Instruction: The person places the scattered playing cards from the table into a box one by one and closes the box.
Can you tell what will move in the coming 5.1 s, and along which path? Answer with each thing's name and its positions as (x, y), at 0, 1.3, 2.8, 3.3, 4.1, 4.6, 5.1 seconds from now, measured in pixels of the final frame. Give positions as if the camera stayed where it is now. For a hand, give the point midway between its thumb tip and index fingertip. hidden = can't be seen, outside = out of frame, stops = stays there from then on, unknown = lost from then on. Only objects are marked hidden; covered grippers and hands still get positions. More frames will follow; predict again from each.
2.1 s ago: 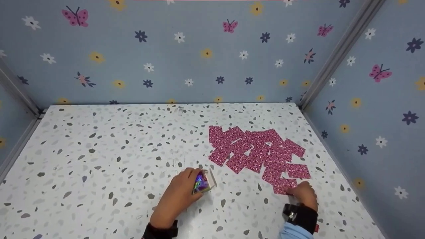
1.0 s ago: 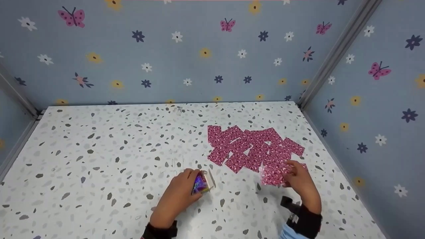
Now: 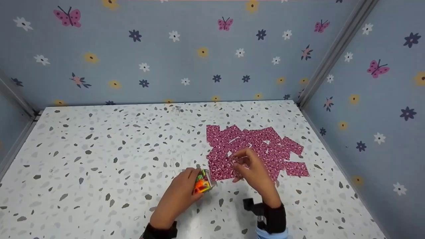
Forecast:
pink patterned playing card: (222, 170) (211, 176) hidden hidden hidden hidden hidden
pink patterned playing card: (296, 169) (296, 169) (296, 169) (296, 169) (294, 168) (295, 173) (298, 184)
right hand: (229, 158) (212, 165) (255, 156) (287, 163) (286, 162) (290, 169) (294, 178)

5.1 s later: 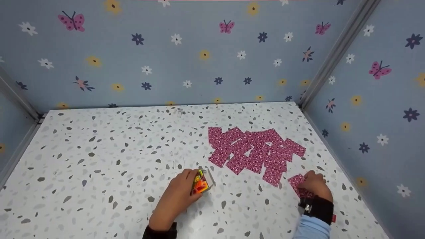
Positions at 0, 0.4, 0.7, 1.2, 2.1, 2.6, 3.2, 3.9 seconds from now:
pink patterned playing card: (301, 186) (299, 188) (290, 182) (265, 179) (223, 175) (219, 178) (216, 179) (211, 182)
right hand: (297, 180) (299, 174) (290, 171) (264, 168) (228, 164) (219, 167) (217, 167) (207, 172)

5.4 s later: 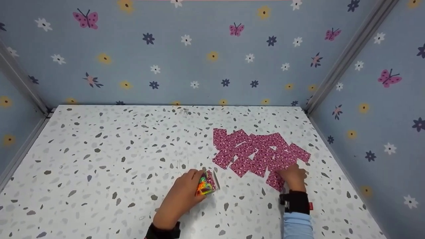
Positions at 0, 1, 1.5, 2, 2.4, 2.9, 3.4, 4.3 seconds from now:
pink patterned playing card: (280, 167) (280, 171) (280, 172) (284, 165) (278, 162) (256, 166) (229, 171) (223, 178)
right hand: (280, 164) (280, 168) (287, 169) (280, 166) (278, 161) (254, 158) (232, 163) (227, 167)

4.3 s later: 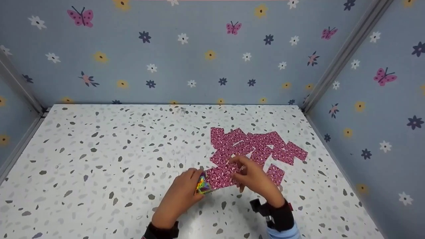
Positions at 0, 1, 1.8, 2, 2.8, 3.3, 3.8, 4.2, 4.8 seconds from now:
pink patterned playing card: (274, 175) (274, 175) (274, 175) (274, 175) (274, 175) (274, 175) (273, 177) (270, 182) (270, 184)
right hand: (225, 166) (224, 167) (212, 177) (213, 177) (230, 167) (264, 166) (268, 169) (270, 175) (273, 176)

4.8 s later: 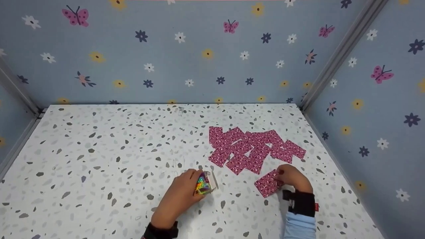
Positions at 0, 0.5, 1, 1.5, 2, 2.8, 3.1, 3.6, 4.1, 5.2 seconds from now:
pink patterned playing card: (268, 183) (256, 178) (232, 173) (221, 178) (218, 178) (211, 181) (210, 182) hidden hidden hidden
right hand: (272, 174) (257, 163) (240, 162) (227, 167) (222, 166) (211, 177) (209, 181) (232, 158) (238, 154) (233, 160)

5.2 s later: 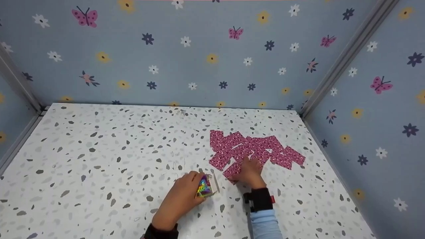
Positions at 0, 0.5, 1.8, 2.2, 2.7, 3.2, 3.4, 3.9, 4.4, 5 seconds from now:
pink patterned playing card: (234, 173) (232, 176) (230, 169) (222, 175) (217, 173) (212, 176) (211, 178) (208, 179) hidden hidden
right hand: (233, 164) (233, 171) (234, 157) (225, 161) (219, 159) (210, 165) (208, 166) (205, 174) (235, 158) (219, 159)

